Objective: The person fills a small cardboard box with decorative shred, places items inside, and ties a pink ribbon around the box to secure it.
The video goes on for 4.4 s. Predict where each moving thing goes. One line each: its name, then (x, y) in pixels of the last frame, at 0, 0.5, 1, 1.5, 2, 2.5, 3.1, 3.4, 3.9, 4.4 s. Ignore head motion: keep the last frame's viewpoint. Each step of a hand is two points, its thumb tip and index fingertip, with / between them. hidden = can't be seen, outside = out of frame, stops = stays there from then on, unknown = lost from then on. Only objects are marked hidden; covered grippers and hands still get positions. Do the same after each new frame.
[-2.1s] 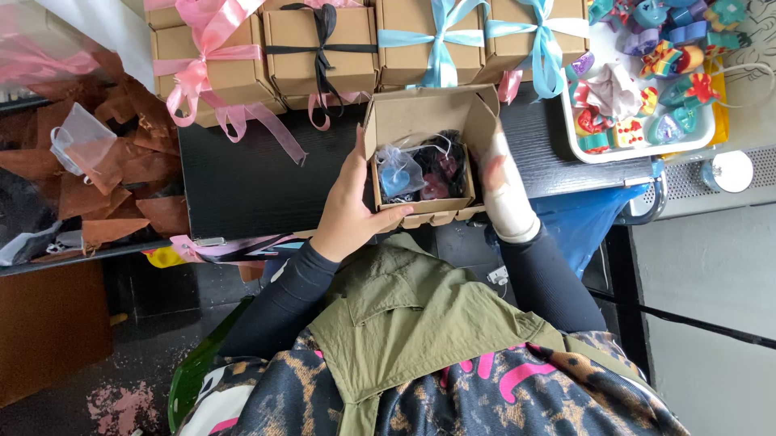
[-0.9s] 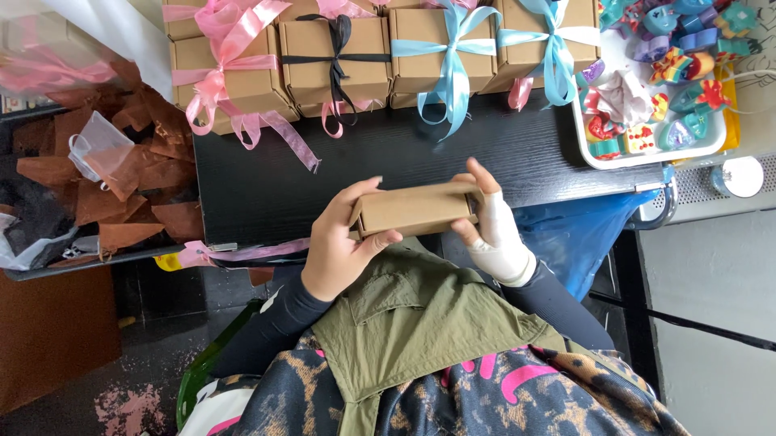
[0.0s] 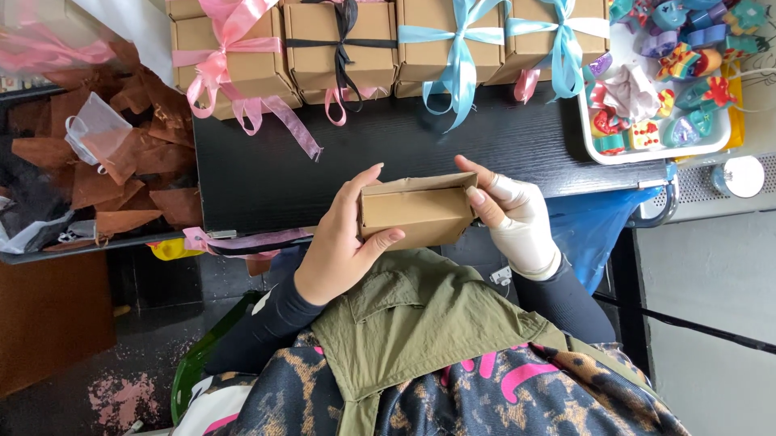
small brown cardboard box: (416, 212) (401, 215) (404, 187) (410, 157) (410, 156) (415, 157) (415, 157) (415, 157) (419, 152) (428, 152)
pink ribbon: (242, 241) (242, 241) (242, 241) (242, 241) (189, 247) (258, 238) (431, 244) (451, 245) (380, 290) (396, 245)
left hand: (403, 234)/(375, 167) (385, 222)/(365, 199) (382, 214)/(400, 199) (206, 228)/(208, 219) (167, 234)/(164, 227) (374, 261)/(379, 248) (350, 236)/(372, 221) (336, 308)/(362, 270) (299, 310)/(322, 302) (399, 206)/(407, 179)
right hand: (469, 195)/(462, 163) (438, 237)/(441, 194) (415, 242)/(415, 200) (424, 198)/(426, 171) (424, 192)/(427, 169) (388, 266)/(374, 241) (523, 250)/(534, 247) (559, 206)/(565, 204) (431, 194)/(439, 114) (427, 205)/(468, 124)

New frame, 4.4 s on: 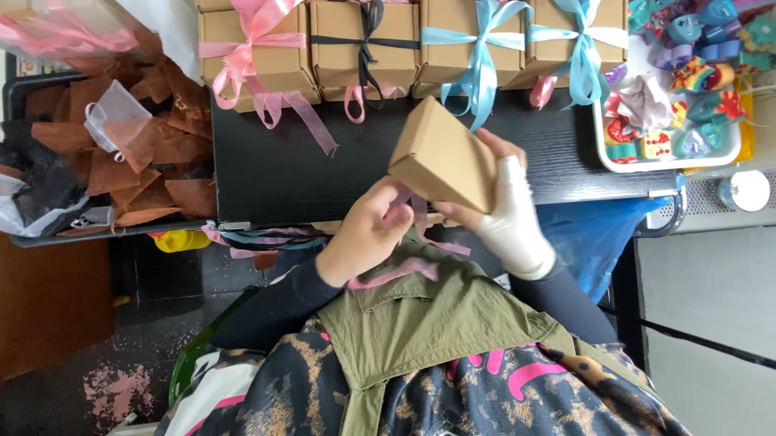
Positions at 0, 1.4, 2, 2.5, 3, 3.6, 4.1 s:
small brown cardboard box: (444, 157) (419, 180) (424, 198) (424, 198) (400, 188) (408, 185) (433, 180)
pink ribbon: (406, 248) (467, 187) (461, 191) (467, 214) (455, 182) (481, 179) (483, 193)
left hand: (411, 210)/(419, 183) (404, 170)/(357, 118) (381, 186)/(370, 108) (440, 247)/(435, 136) (406, 239)/(431, 158) (411, 239)/(438, 180) (456, 231)/(456, 169)
right hand: (438, 210)/(483, 131) (481, 184)/(479, 198) (468, 203)/(473, 167) (449, 169)/(418, 165) (499, 150)/(470, 186) (553, 151)/(531, 164) (544, 240)/(562, 140)

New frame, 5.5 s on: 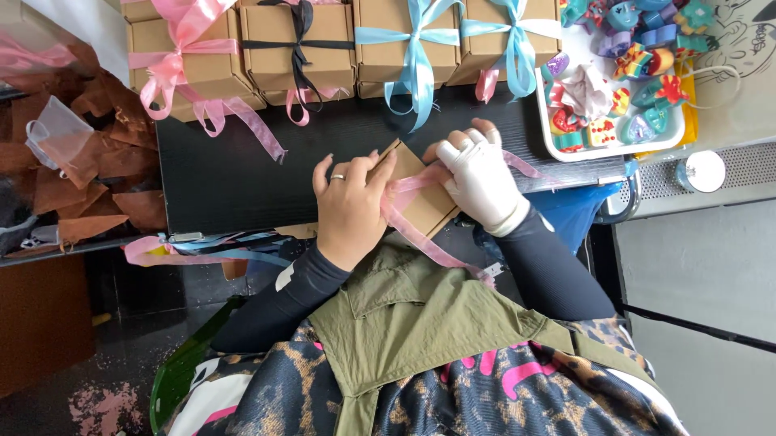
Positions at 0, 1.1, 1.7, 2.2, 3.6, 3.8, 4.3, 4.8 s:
small brown cardboard box: (410, 194) (435, 200) (448, 212) (518, 168) (403, 178) (404, 178) (398, 178) (398, 178)
pink ribbon: (403, 194) (430, 200) (439, 209) (477, 181) (404, 175) (408, 172) (420, 173) (398, 168)
left hand: (390, 184)/(392, 153) (386, 190)/(403, 153) (377, 218)/(387, 211) (425, 236)/(430, 240) (387, 178)/(344, 131) (392, 175)/(348, 136) (419, 229)/(414, 199) (365, 170)/(364, 143)
right hand: (429, 169)/(432, 158) (463, 211)/(462, 226) (495, 208)/(493, 226) (433, 212)/(432, 202) (434, 171)/(459, 182) (436, 154)/(454, 171) (437, 147)/(444, 172) (437, 149)/(435, 173)

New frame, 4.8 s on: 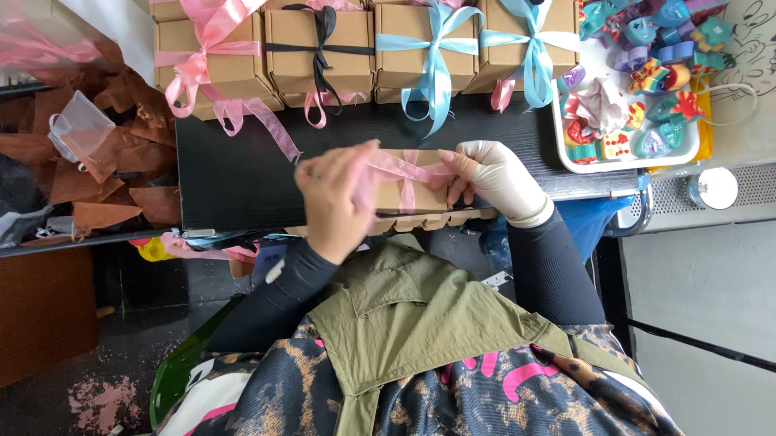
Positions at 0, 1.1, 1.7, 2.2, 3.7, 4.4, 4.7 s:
small brown cardboard box: (406, 182) (413, 192) (414, 193) (417, 184) (404, 190) (405, 199) (407, 196)
pink ribbon: (406, 171) (417, 169) (414, 162) (413, 162) (405, 192) (402, 202) (403, 199)
left hand: (374, 173)/(374, 145) (414, 182)/(400, 175) (418, 172)/(399, 174) (414, 166)/(404, 167) (408, 212)/(405, 148) (363, 206)/(346, 208) (361, 211)/(348, 216)
right hand: (446, 154)/(443, 177) (452, 144)/(439, 164) (424, 205)/(434, 200) (415, 192)/(420, 172) (429, 209)/(433, 179) (429, 203)/(430, 188) (437, 205)/(413, 194)

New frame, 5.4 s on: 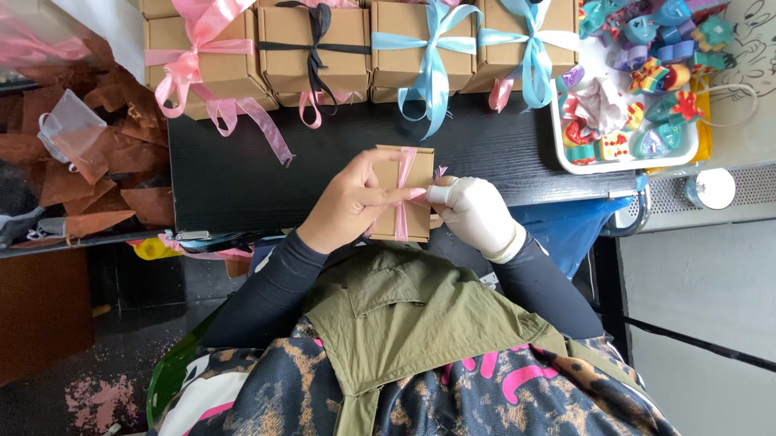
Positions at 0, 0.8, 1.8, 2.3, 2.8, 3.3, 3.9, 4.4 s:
small brown cardboard box: (403, 194) (408, 191) (408, 199) (414, 201) (413, 203) (416, 216) (398, 179) (397, 178)
pink ribbon: (404, 195) (417, 198) (413, 204) (418, 201) (420, 208) (420, 212) (401, 178) (399, 182)
left hand: (396, 202)/(420, 192) (403, 198)/(405, 188) (413, 205)/(416, 200) (421, 198)/(422, 202) (419, 208)/(417, 202) (421, 216)/(414, 176) (390, 177)/(377, 129) (363, 181)/(353, 155)
right hand: (435, 206)/(417, 197) (452, 180)/(449, 138) (437, 194)/(442, 185) (426, 188)/(442, 179) (422, 234)/(428, 190) (424, 215)/(442, 209) (426, 178)/(434, 172) (437, 175)/(449, 175)

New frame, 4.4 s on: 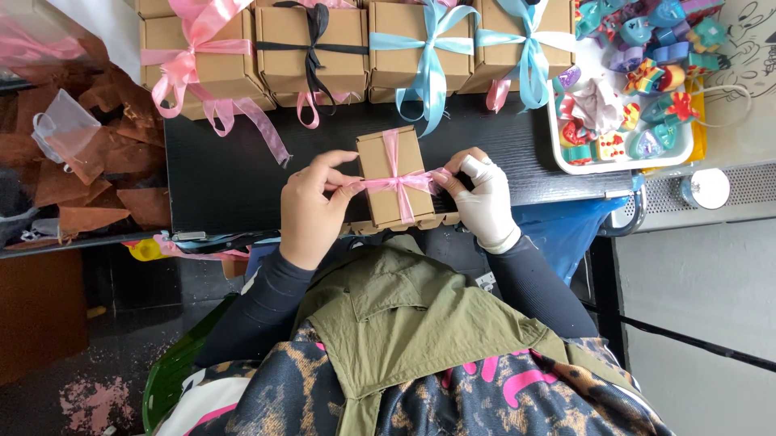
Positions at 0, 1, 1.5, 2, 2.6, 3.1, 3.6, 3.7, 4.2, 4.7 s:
small brown cardboard box: (395, 178) (431, 172) (416, 163) outside (452, 6) hidden hidden hidden hidden hidden
pink ribbon: (398, 183) (439, 173) (435, 163) outside (452, 9) hidden hidden hidden hidden hidden
left hand: (361, 181)/(351, 155) (371, 200)/(373, 189) (327, 174)/(328, 169) (322, 176)/(323, 172) (350, 194)/(351, 192) (372, 195)/(374, 187) (372, 194)/(372, 185) (369, 189)/(371, 180) (366, 181)/(366, 171) (366, 181)/(367, 172)
right hand: (435, 175)/(448, 175) (434, 212)/(427, 159) (425, 205)/(420, 134) outside (490, 249)/(501, 247) (455, 241)/(462, 225) (473, 211)/(476, 208) (478, 211)/(477, 210) (485, 209)/(479, 207) (518, 218)/(513, 210)

